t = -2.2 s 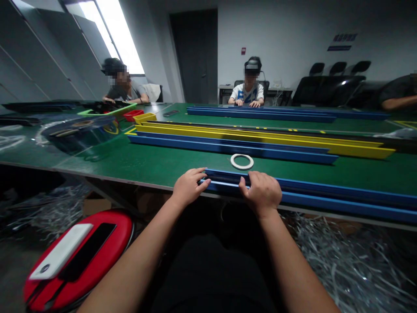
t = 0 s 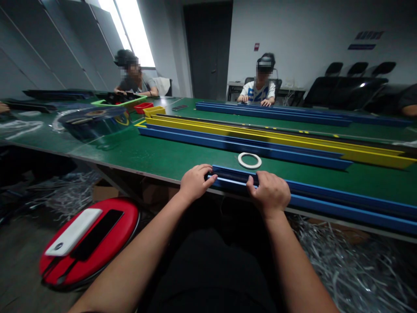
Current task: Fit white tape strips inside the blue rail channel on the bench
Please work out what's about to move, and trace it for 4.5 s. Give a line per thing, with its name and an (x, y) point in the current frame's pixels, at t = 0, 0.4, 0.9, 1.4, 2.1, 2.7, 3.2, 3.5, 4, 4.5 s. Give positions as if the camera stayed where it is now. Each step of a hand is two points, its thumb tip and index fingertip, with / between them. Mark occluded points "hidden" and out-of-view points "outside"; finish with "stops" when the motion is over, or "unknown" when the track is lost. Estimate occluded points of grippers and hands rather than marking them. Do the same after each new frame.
left hand: (216, 176)/(214, 172) (216, 175)/(214, 174) (214, 172)/(214, 172) (209, 166)/(214, 173) stops

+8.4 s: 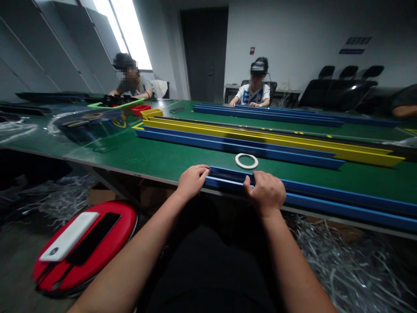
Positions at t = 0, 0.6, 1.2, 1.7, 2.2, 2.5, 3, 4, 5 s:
long blue rail channel: (326, 200) (325, 200) (324, 200) (321, 198) (323, 199) (323, 199) (324, 199) (354, 207) (330, 203)
white tape backing strip: hidden hidden (217, 175) (217, 173) (218, 173) (218, 174) (227, 169) (266, 186) (249, 183)
left hand: (208, 171)/(211, 173) (211, 174)/(212, 175) (211, 172)/(212, 174) (211, 171)/(211, 173) (210, 172)/(211, 173) (210, 172)/(212, 174) (209, 170)/(211, 163) (266, 193)/(252, 175) (203, 181)/(201, 166)
right hand: (249, 178)/(254, 176) (248, 178)/(253, 176) (249, 177)/(253, 175) (226, 185)/(225, 177) (223, 187)/(224, 182) (225, 185)/(224, 180) (250, 178)/(245, 168) (279, 175)/(274, 166) (265, 176)/(265, 184)

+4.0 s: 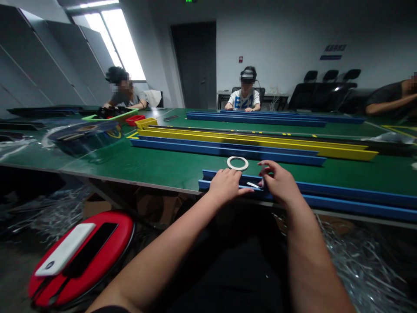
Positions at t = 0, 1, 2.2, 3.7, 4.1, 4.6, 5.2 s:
long blue rail channel: (326, 197) (308, 196) (302, 197) (301, 198) (266, 193) stops
white tape backing strip: (253, 185) (237, 183) (236, 182) (240, 181) (228, 185) (232, 180) (234, 182)
left hand: (253, 191)/(241, 175) (196, 185)/(194, 170) (182, 177)/(183, 169) (242, 195)/(229, 180) (197, 187)/(192, 171) (192, 185)/(188, 170) (192, 183)/(187, 171)
right hand: (264, 174)/(259, 167) (250, 176)/(252, 183) (251, 177)/(244, 173) (249, 179)/(242, 175) (236, 186)/(242, 184) (241, 178)/(238, 177) (243, 181)/(245, 181)

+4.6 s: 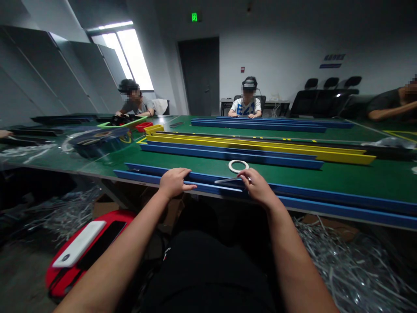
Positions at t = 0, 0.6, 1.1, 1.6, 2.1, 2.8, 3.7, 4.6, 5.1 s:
long blue rail channel: (262, 192) (262, 192) (262, 192) (262, 192) (262, 192) (258, 191) (222, 186) stops
left hand: (196, 185)/(192, 171) (195, 183)/(192, 172) (192, 177)/(191, 172) (191, 176)/(191, 172) (192, 173)/(192, 172) (237, 193)/(228, 179) (198, 184)/(194, 172) (193, 176)/(194, 172) (192, 175)/(194, 172)
right hand: (241, 178)/(238, 178) (242, 181)/(244, 181) (245, 176)/(242, 174) (242, 183)/(237, 181) (243, 180)/(238, 180) (235, 183)/(239, 189) (233, 184)/(236, 189) (242, 183)/(238, 179) (237, 182)/(235, 181)

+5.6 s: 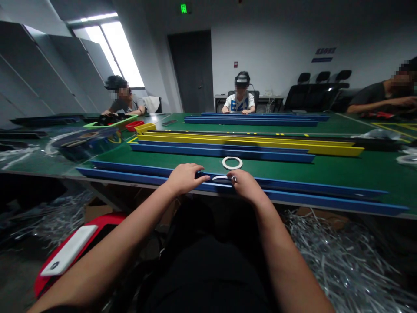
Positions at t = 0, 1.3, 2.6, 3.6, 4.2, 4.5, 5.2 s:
long blue rail channel: (215, 183) (186, 179) stops
white tape backing strip: (225, 177) (226, 179) (227, 179) (230, 178) (234, 177) (236, 175) (235, 179)
left hand: (208, 178)/(205, 170) (197, 184)/(192, 171) (197, 184)/(192, 171) (197, 184)/(192, 171) (197, 184)/(192, 171) (200, 185)/(196, 171) (228, 193)/(223, 176)

